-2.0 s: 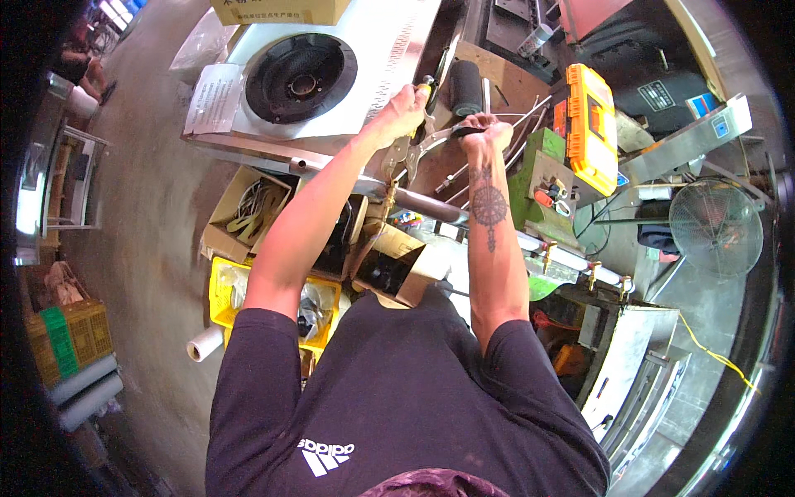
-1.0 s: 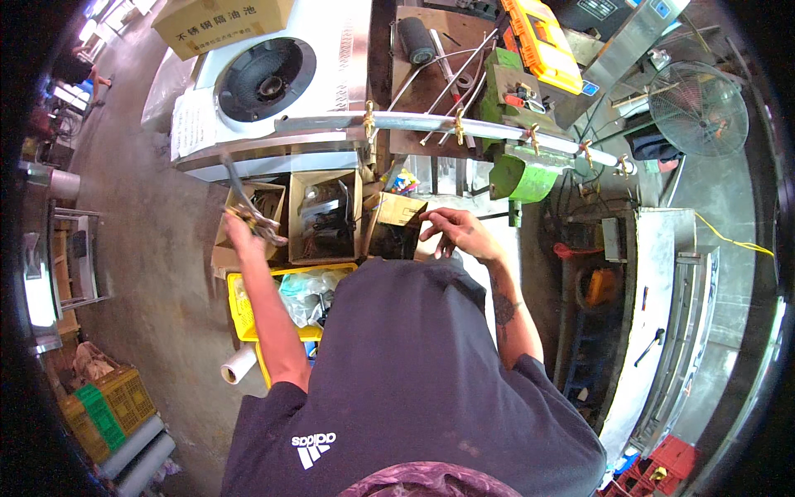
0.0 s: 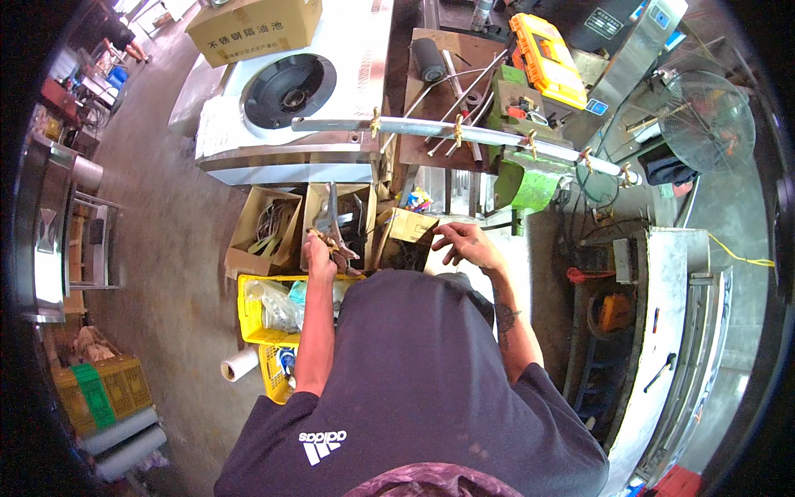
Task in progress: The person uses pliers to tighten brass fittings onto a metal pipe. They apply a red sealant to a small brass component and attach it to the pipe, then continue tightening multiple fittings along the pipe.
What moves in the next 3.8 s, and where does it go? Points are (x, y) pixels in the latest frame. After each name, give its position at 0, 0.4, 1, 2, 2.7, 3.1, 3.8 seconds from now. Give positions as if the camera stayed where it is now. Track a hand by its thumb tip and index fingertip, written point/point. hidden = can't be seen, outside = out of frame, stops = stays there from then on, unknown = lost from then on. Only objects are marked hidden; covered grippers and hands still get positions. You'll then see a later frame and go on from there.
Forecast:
locking pliers with yellow and black handles: (333, 236) (363, 255) (510, 329) (650, 357) (660, 328) stops
left hand: (307, 230)/(322, 230) (342, 230)/(358, 238) (488, 297)/(499, 306) (647, 327)/(638, 327) (645, 321)/(643, 322) (647, 321)/(636, 324) (662, 310)/(656, 307)
right hand: (442, 228)/(436, 234) (435, 249)/(429, 252) (527, 330)/(519, 329) (642, 353)/(638, 364) (652, 333)/(657, 336) (643, 348)/(646, 348) (653, 350)/(650, 346)

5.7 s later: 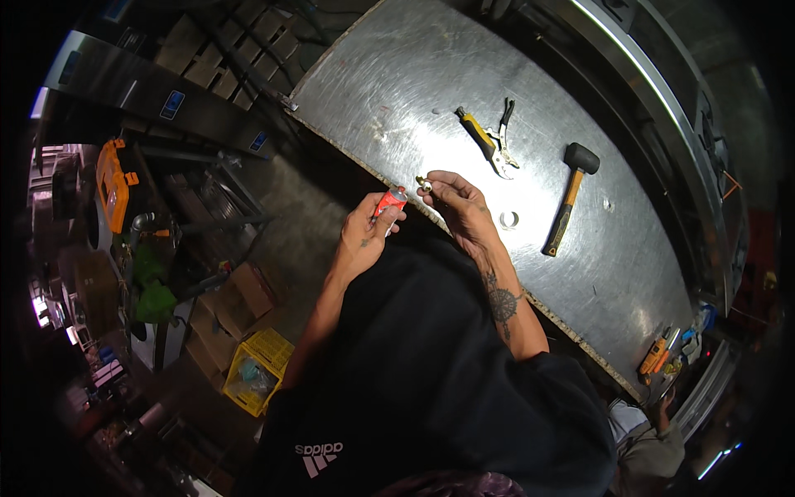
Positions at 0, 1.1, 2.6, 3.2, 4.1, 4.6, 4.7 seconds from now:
red sealant tube: (390, 203) (223, 325) (216, 342) (214, 340) stops
small brass valve fitting: (425, 185) (226, 299) (205, 326) (210, 324) (207, 315) stops
left hand: (394, 207)/(396, 202) (224, 323)/(231, 317) (217, 341)/(222, 339) (217, 341)/(220, 340) (207, 339)/(209, 337) stops
right hand: (438, 185)/(431, 175) (224, 303)/(227, 297) (206, 329)/(202, 326) (205, 324)/(208, 324) (207, 319)/(205, 314) stops

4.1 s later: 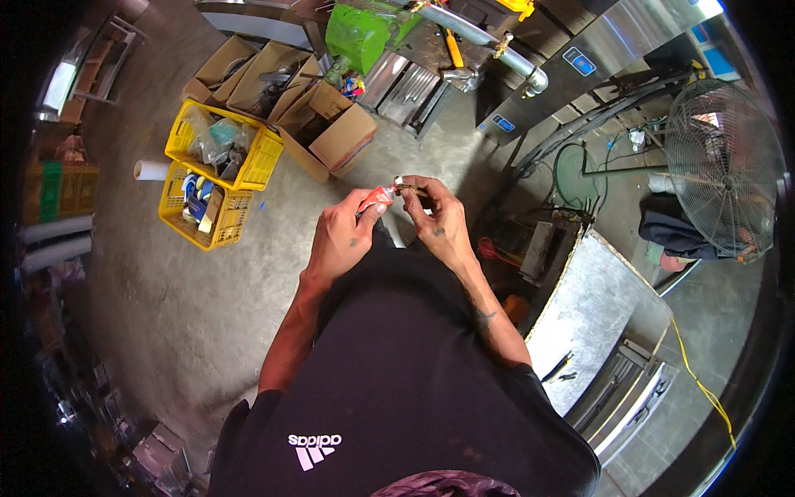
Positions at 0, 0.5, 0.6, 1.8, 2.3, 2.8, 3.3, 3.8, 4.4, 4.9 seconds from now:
red sealant tube: (376, 199) (373, 198) (373, 197) (377, 194) (389, 201) (387, 199) (417, 202) (498, 260) (546, 308) (550, 310)
small brass valve fitting: (407, 188) (405, 190) (405, 190) (420, 205) (423, 210) (432, 192) (459, 208) (535, 298) (525, 375) (534, 352)
left hand: (381, 205)/(376, 198) (373, 204)/(372, 196) (373, 204)/(371, 197) (379, 203)/(377, 195) (388, 207)/(390, 193) (381, 205)/(383, 193) (404, 206)/(410, 193) (490, 251)/(486, 246) (550, 294)/(545, 289) (552, 296)/(546, 291)
right hand: (407, 194)/(406, 182) (404, 197)/(404, 184) (405, 196)/(404, 184) (434, 187)/(423, 186) (434, 193)/(424, 194) (439, 193)/(441, 185) (460, 219)/(471, 208) (533, 304)/(536, 298) (526, 378)/(525, 376) (531, 352)/(533, 354)

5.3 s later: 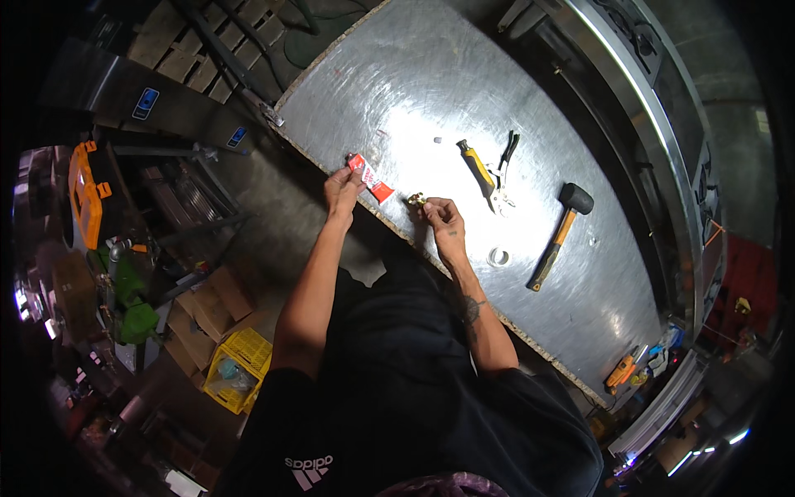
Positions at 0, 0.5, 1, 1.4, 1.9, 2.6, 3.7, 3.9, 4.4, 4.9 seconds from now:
small brass valve fitting: (417, 201) (368, 220) (239, 345) (203, 389) (150, 399) (109, 364) stops
left hand: (359, 167)/(358, 166) (348, 222)/(349, 215) (241, 352)/(240, 347) (203, 394)/(206, 389) (151, 404)/(151, 400) (109, 368)/(108, 363) stops
right hand: (427, 205)/(427, 203) (378, 219)/(374, 217) (242, 347)/(239, 339) (204, 387)/(198, 384) (147, 398)/(145, 394) (110, 361)/(109, 361) stops

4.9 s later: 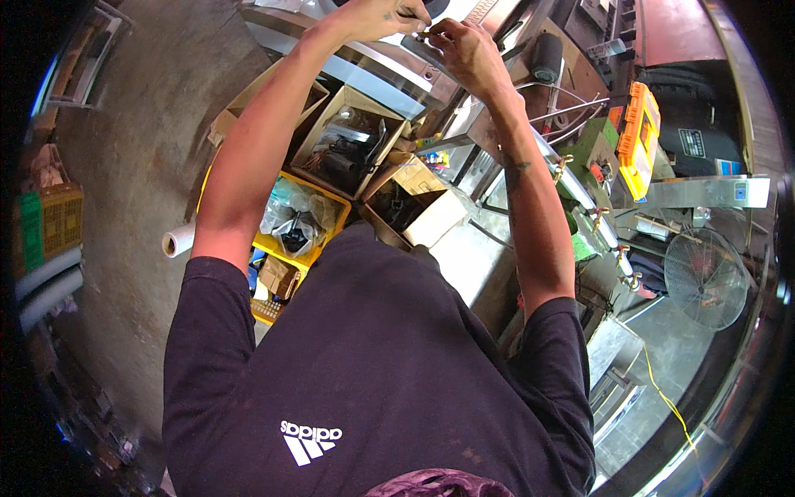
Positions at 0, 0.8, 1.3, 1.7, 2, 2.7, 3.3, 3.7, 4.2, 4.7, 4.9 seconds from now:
left hand: (419, 27)/(422, 21) (443, 58)/(421, 38) (446, 57)/(411, 44) (457, 59)/(431, 52) (456, 61)/(429, 50) (446, 51)/(431, 48) (399, 31)/(399, 23) (398, 25)/(401, 17) (408, 52)/(408, 40) stops
right hand: (436, 38)/(435, 33) (437, 40)/(435, 35) (428, 30)/(420, 18) (431, 37)/(427, 19) (431, 37)/(426, 20) (433, 29)/(422, 19) (434, 29)/(421, 24) stops

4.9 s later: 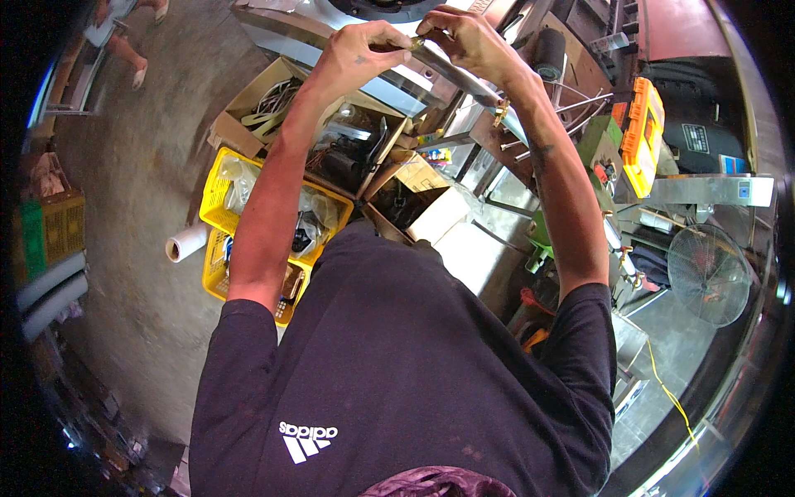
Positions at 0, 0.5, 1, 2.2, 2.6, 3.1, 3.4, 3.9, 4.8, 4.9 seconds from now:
small brass valve fitting: (416, 42) (412, 27) (415, 28) (419, 25) (419, 51) (417, 25) (411, 30) (412, 43) (419, 31) (421, 42)
left hand: (406, 55)/(406, 44) (401, 21)/(405, 14) (389, 8)/outside (421, 18)/(438, 2) (449, 63)/(414, 51) (419, 10)/outside outside (425, 54)/(407, 53) (434, 22)/(447, 20) outside
right hand: (436, 37)/(424, 29) (424, 37)/(418, 27) (429, 36)/(417, 29) (417, 32)/(406, 20) (417, 24)/(421, 23) (414, 33)/(411, 23) (415, 34)/(413, 24) (409, 26)/(425, 21) (428, 46)/(421, 40) (426, 50)/(429, 46)

